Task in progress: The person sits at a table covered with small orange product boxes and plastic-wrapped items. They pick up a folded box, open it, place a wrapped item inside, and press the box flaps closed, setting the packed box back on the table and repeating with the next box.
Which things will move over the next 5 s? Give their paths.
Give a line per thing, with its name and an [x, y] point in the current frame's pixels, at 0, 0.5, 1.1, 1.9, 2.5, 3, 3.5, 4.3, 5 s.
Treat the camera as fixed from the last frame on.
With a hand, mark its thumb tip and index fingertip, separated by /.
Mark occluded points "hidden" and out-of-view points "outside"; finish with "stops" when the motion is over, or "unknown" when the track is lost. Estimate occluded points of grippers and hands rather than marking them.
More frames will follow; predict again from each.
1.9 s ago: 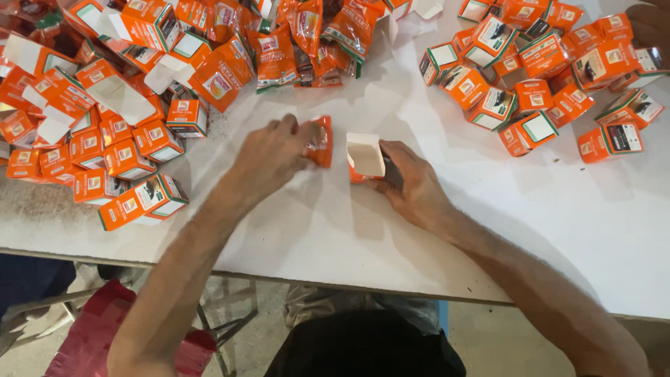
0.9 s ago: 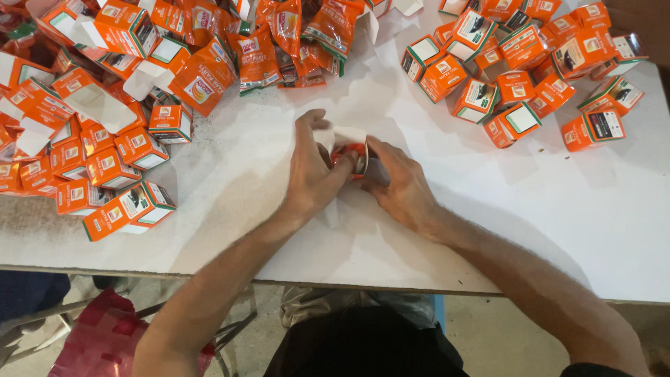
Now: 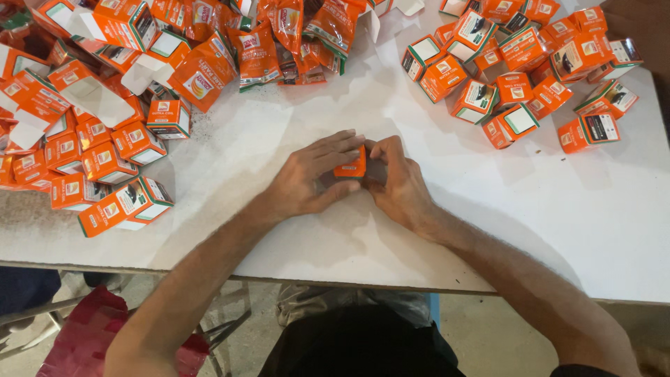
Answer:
small orange product box: [351, 162] [339, 160] [444, 20] stops
small orange product box: hidden hidden [232, 40] [357, 152] [361, 151] [361, 148] [358, 160] [358, 163] hidden
orange plastic parts pouch: [203, 73] [203, 73] [203, 73] [240, 106] [353, 149] [355, 152] [347, 159] hidden hidden
left hand: [345, 182]/[355, 156] [334, 187]/[343, 168] [244, 101]/[225, 46] [262, 127]/[249, 91] [355, 175]/[364, 145] [363, 154]/[352, 144] [343, 147]/[355, 150] [352, 180]/[357, 164] [406, 13]/outside
right hand: [360, 181]/[376, 154] [347, 182]/[348, 161] [321, 152]/[332, 100] [357, 176]/[361, 136] [364, 182]/[367, 137] [370, 184]/[379, 134] [369, 183]/[366, 152] [361, 182]/[364, 156] [411, 126]/[422, 86]

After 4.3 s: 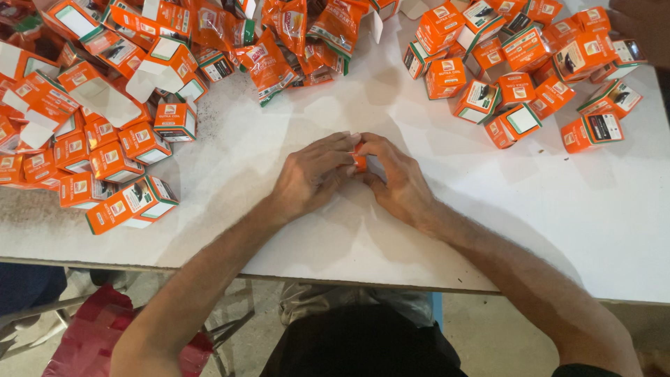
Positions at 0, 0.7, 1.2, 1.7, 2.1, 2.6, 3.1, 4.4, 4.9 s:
small orange product box: hidden [396, 2] [402, 129] [396, 127] [377, 148] [372, 142] [366, 143] [372, 144] [471, 36]
orange plastic parts pouch: [338, 24] [338, 24] [338, 24] [362, 91] [324, 121] [370, 150] [358, 146] hidden hidden
left hand: [352, 174]/[356, 159] [402, 20]/[407, 5] [381, 85]/[382, 73] [380, 116]/[388, 81] [359, 127]/[351, 92] [387, 145]/[388, 132] [372, 137]/[375, 126] [380, 168]/[385, 150] unknown
right hand: [360, 176]/[363, 152] [407, 125]/[415, 88] [411, 142]/[429, 100] [398, 143]/[412, 104] [392, 165]/[403, 124] [382, 170]/[393, 128] [381, 173]/[384, 136] [388, 168]/[389, 150] [376, 113]/[382, 71]

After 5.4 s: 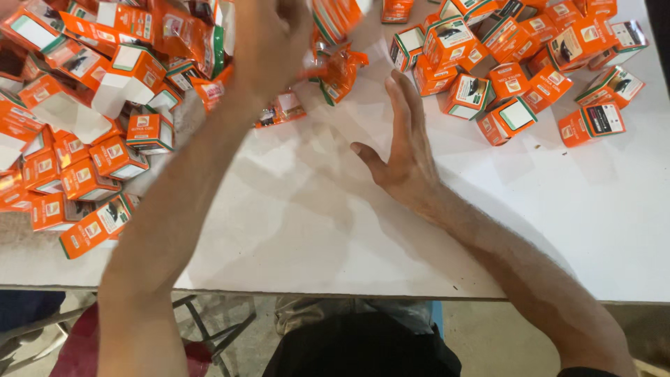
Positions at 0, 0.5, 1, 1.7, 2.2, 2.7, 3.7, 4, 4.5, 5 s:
small orange product box: [337, 16] [384, 81] [400, 123] [371, 170] [357, 154] [348, 156] [349, 165] [355, 169] [402, 64] [379, 66]
small orange product box: [150, 133] [150, 133] [150, 133] [150, 133] [150, 133] [150, 133] [150, 133] [150, 133] [153, 126] [375, 126]
orange plastic parts pouch: [340, 73] [340, 73] [358, 65] [346, 181] [348, 172] [334, 170] hidden hidden hidden hidden
left hand: [297, 17]/outside [371, 113]/[366, 62] [372, 78]/[351, 42] [345, 182]/[343, 161] [354, 166]/[352, 157] [336, 157]/[329, 156] [344, 187]/[344, 167] [343, 197]/[339, 188] [130, 146]/[111, 104] [305, 119]/[314, 77]
right hand: [357, 144]/[391, 81] [373, 131]/[386, 89] [373, 151]/[403, 107] [349, 188]/[355, 156] [346, 195]/[350, 157] [344, 194]/[360, 142] [352, 192]/[368, 151] [354, 192]/[360, 150] [354, 144]/[377, 89] [363, 170]/[370, 116]

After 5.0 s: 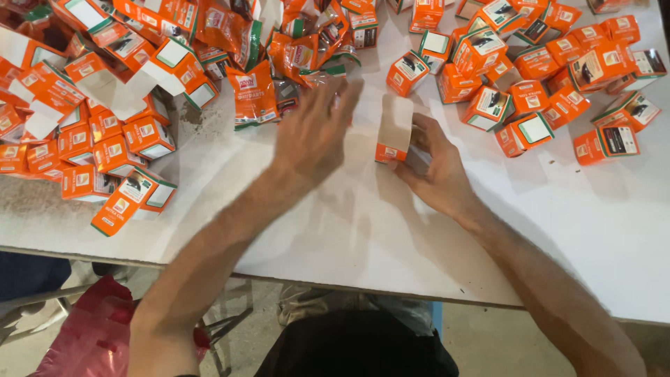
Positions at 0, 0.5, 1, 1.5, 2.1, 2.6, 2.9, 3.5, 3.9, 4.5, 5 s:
small orange product box: [394, 131] [388, 150] [384, 155] [373, 153] [368, 160] [369, 160] [367, 159] [371, 166] [441, 32] hidden hidden
small orange product box: [173, 68] [173, 68] [173, 68] [173, 68] [173, 68] [173, 68] [173, 68] [173, 68] [163, 65] [373, 154] [352, 163]
orange plastic parts pouch: [325, 80] [376, 131] [385, 157] [375, 161] hidden hidden hidden hidden hidden hidden hidden
orange plastic parts pouch: [253, 95] [253, 95] [253, 95] [253, 95] [253, 95] [253, 95] [253, 95] [253, 95] [253, 95] [253, 95] [306, 164]
left hand: [343, 117]/[358, 81] [353, 150]/[360, 129] [374, 174]/[384, 155] [368, 150]/[359, 124] [363, 150]/[372, 150] [361, 174]/[373, 147] [365, 174]/[372, 160] [368, 191]/[368, 168] [162, 87]/[133, 57] [251, 129]/[255, 74] [301, 177]/[293, 157]
right hand: [389, 166]/[400, 118] [388, 179]/[394, 140] [378, 185]/[387, 141] [376, 186]/[382, 136] [384, 185]/[380, 144] [379, 184]/[384, 153] [378, 181]/[386, 150] [376, 182]/[373, 157] [406, 107]/[430, 56] [358, 180]/[376, 141] [354, 194]/[359, 151]

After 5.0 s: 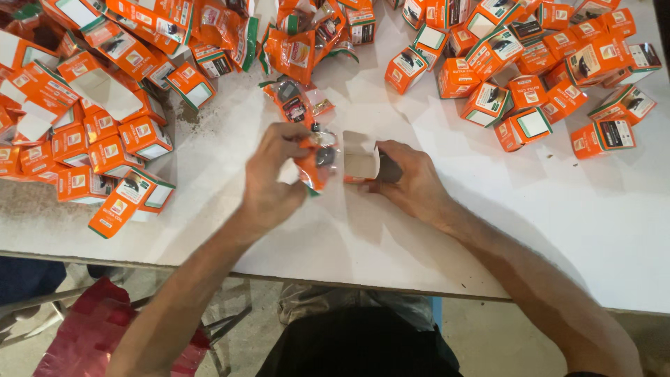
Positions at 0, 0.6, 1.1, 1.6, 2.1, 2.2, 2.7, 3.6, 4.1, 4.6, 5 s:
small orange product box: [360, 159] [364, 159] [356, 163] [357, 165] [362, 165] [363, 165] [356, 161] [448, 51] stops
small orange product box: hidden hidden hidden hidden hidden hidden hidden [382, 132] [373, 150] [372, 153] [366, 146]
orange plastic parts pouch: [317, 160] [363, 167] [352, 164] [356, 164] hidden hidden hidden hidden hidden hidden hidden
orange plastic parts pouch: [298, 102] [298, 102] [298, 102] [298, 102] [298, 102] [298, 102] [298, 102] [298, 102] [323, 127] [369, 159] [366, 155]
left hand: [313, 173]/[306, 152] [369, 174]/[367, 161] [353, 153]/[350, 153] [350, 154]/[350, 155] [354, 184]/[361, 166] [356, 180]/[362, 165] [346, 187]/[352, 166] [293, 108]/[322, 79] [317, 151]/[322, 124] [353, 173]/[377, 149] [367, 172]/[363, 158]
right hand: [364, 189]/[369, 146] [369, 194]/[376, 147] [364, 189]/[370, 149] [363, 189]/[363, 158] [368, 183]/[384, 156] [367, 184]/[383, 155] [374, 178]/[367, 167] [373, 158]/[384, 117] [373, 177]/[381, 133] [373, 183]/[377, 138] [365, 188]/[373, 146]

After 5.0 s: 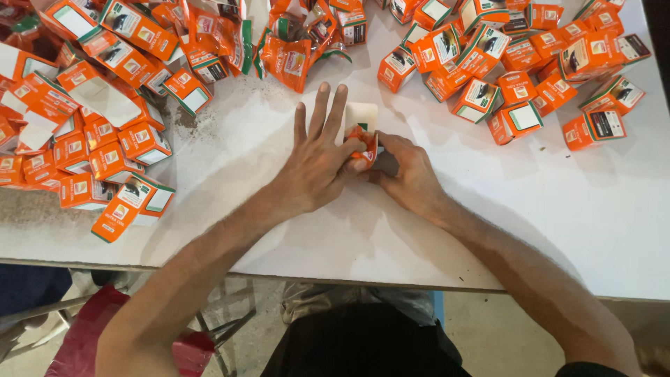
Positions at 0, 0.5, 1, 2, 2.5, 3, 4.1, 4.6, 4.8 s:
small orange product box: [361, 138] [358, 148] [363, 152] [363, 152] [361, 137] [367, 38] stops
small orange product box: hidden hidden hidden hidden hidden [278, 14] [362, 131] [361, 140] [357, 138]
orange plastic parts pouch: [286, 61] [286, 61] [286, 61] [286, 61] [286, 61] [286, 61] [363, 144] [362, 143] [358, 140]
left hand: [363, 163]/[359, 150] [359, 140]/[346, 134] [347, 138]/[354, 142] [353, 168]/[356, 155] [338, 158]/[343, 131] [237, 4]/[241, 9] [353, 158]/[363, 132] [360, 138]/[354, 115] [357, 137]/[350, 134]
right hand: [362, 179]/[368, 138] [365, 177]/[380, 130] [368, 177]/[369, 148] [367, 174]/[371, 143] [376, 150]/[365, 127] [352, 140]/[387, 76] [365, 166]/[363, 129] [364, 171]/[370, 127] [364, 170]/[376, 117]

